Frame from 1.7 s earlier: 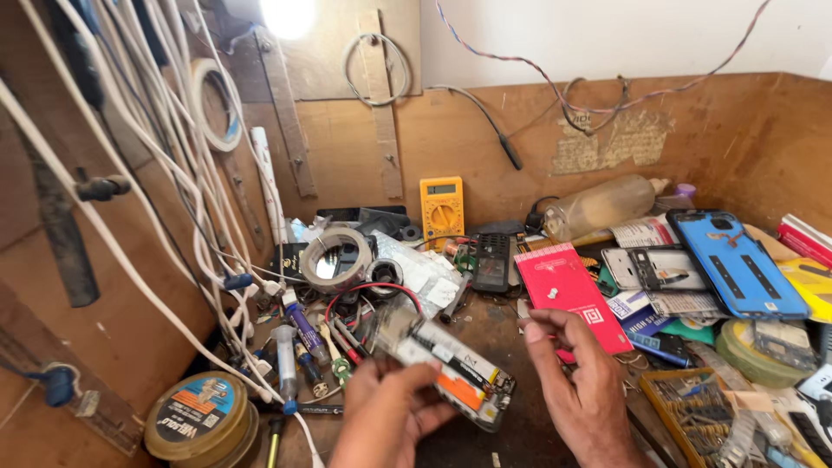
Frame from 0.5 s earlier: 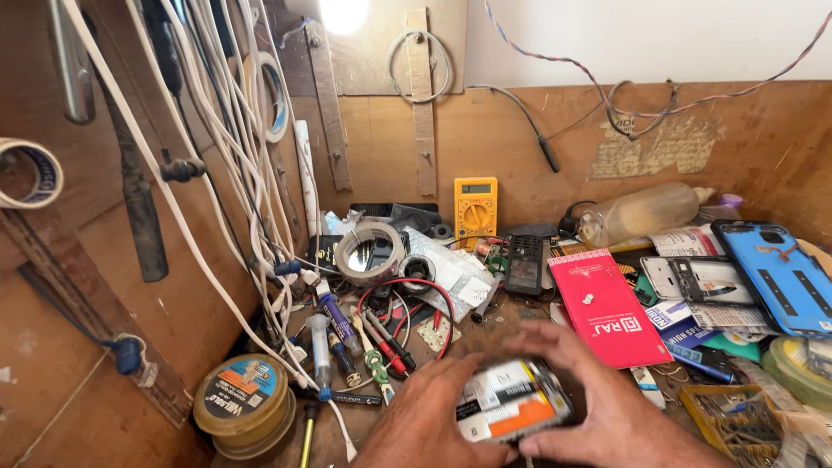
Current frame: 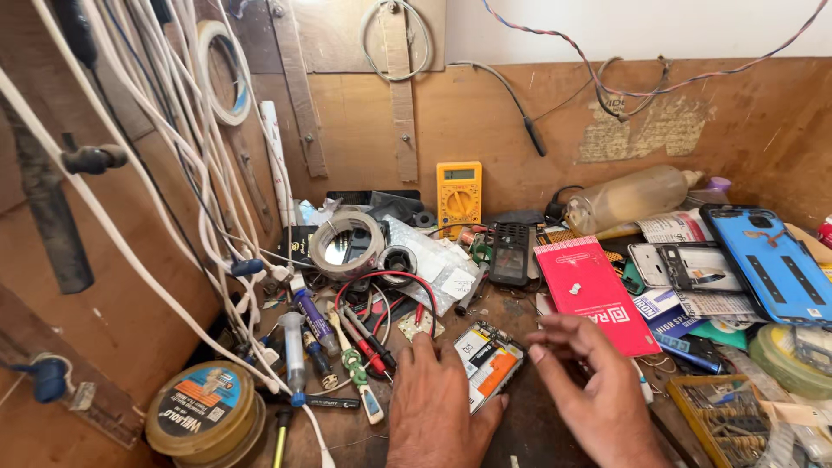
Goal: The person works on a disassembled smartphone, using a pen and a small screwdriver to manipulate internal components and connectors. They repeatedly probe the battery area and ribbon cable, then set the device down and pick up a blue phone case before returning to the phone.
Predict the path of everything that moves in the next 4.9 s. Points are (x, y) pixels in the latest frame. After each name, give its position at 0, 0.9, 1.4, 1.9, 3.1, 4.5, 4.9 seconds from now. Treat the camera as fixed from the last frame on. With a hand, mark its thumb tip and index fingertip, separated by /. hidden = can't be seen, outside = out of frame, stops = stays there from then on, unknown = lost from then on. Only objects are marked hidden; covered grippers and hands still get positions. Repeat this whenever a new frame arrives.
left hand: (499, 408)/(446, 354) (495, 388)/(448, 315) (489, 371)/(463, 295) (485, 372)/(470, 296) (496, 394)/(469, 318) stops
right hand: (538, 356)/(544, 325) (517, 370)/(523, 325) (515, 371)/(522, 330) (515, 372)/(518, 327) (534, 347)/(533, 313) (549, 289)/(541, 295) (539, 313)/(535, 302)

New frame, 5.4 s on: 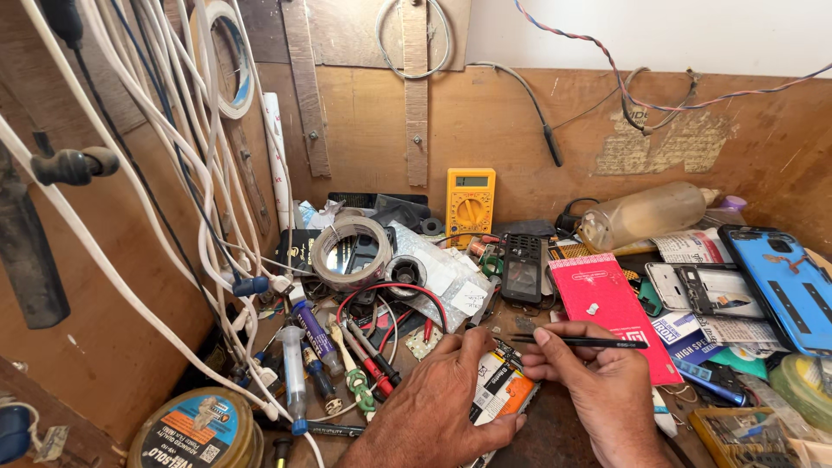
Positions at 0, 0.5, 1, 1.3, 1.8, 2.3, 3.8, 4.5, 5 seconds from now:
right hand: (547, 338)/(543, 330) (545, 345)/(542, 338) (537, 352)/(536, 344) (537, 352)/(536, 345) (538, 352)/(537, 345) (539, 354)/(538, 345) (538, 354)/(537, 343) stops

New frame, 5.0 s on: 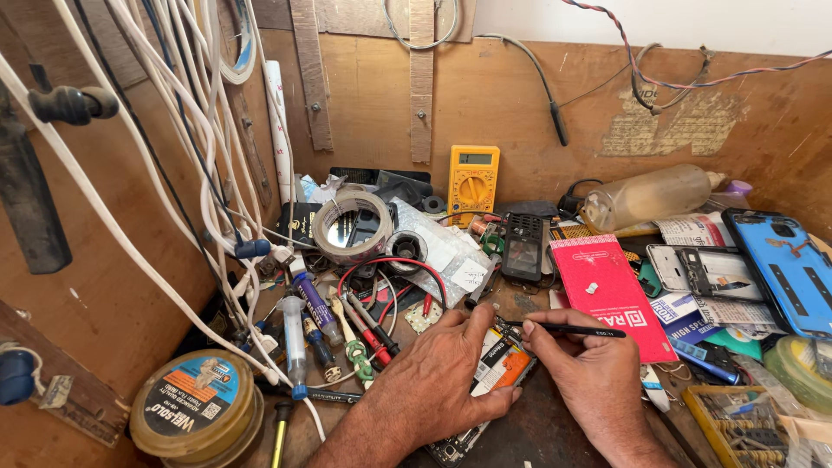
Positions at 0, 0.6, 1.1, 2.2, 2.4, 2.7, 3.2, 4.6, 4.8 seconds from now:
black tweezers: (566, 329) (565, 329) (567, 329) (566, 329) (566, 331) (565, 330) (583, 324) (589, 294) (557, 317)
left hand: (511, 397)/(481, 323) (512, 399)/(481, 328) (513, 399)/(481, 327) (516, 399)/(484, 329) (515, 399)/(482, 326) (515, 400)/(482, 329) (514, 401)/(483, 320) (505, 380)/(462, 328) (504, 361)/(484, 325)
right hand: (531, 331)/(529, 320) (531, 333)/(529, 323) (532, 331)/(529, 321) (532, 332)/(529, 322) (532, 332)/(529, 321) (530, 333)/(528, 324) (550, 321)/(547, 309) (572, 301)/(549, 315) (531, 311)/(530, 313)

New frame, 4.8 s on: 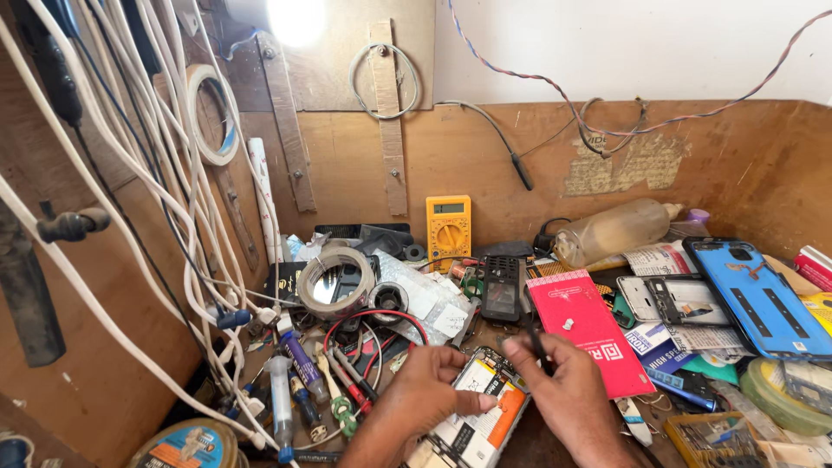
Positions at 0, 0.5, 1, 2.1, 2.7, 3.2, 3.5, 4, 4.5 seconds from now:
opened smartphone with exposed battery: (473, 417) (479, 426) (483, 430) stops
black tweezers: (539, 352) (526, 341) stops
left hand: (490, 401)/(470, 366) (477, 359)/(487, 371) (482, 357)/(488, 370) (484, 360)/(485, 369) (477, 357)/(489, 362) (476, 367)/(488, 363) (474, 367)/(487, 364) (476, 355)/(481, 366) (478, 360)/(481, 367)
right hand: (514, 348)/(515, 350) (498, 356)/(499, 364) (499, 356)/(503, 367) (498, 360)/(505, 368) stops

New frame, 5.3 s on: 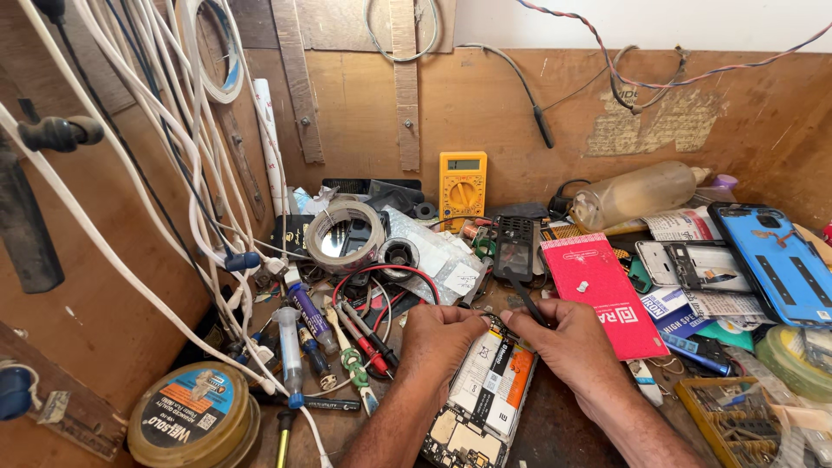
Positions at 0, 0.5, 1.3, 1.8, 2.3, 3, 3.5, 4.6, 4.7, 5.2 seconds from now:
black tweezers: (528, 302) (524, 301) (519, 300) (529, 307) (531, 308) (531, 307) (589, 307) (574, 329) stops
right hand: (508, 317)/(506, 326) (501, 319)/(505, 324) (501, 321)/(502, 323) (503, 321)/(504, 324) (503, 326)/(504, 327) (504, 320)/(510, 326) (612, 268)/(574, 284) (538, 327)/(534, 323) (537, 329)/(533, 322) (531, 332)/(531, 323)

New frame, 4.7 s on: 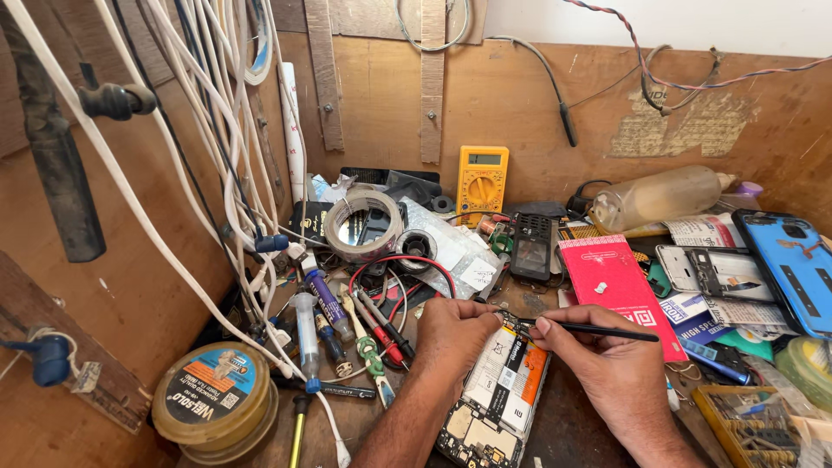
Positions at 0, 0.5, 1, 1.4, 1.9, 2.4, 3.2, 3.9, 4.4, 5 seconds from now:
black tweezers: (588, 329) (586, 329) (586, 330) (586, 330) (588, 330) (606, 310) (553, 304) hidden hidden hidden
right hand: (551, 326)/(547, 319) (544, 329)/(544, 320) (546, 329)/(543, 320) (547, 329)/(542, 320) (549, 327)/(545, 320) (576, 299)/(562, 303) (546, 326)/(568, 320) (521, 312)/(524, 314) (517, 318)/(520, 318) (516, 319)/(517, 319)

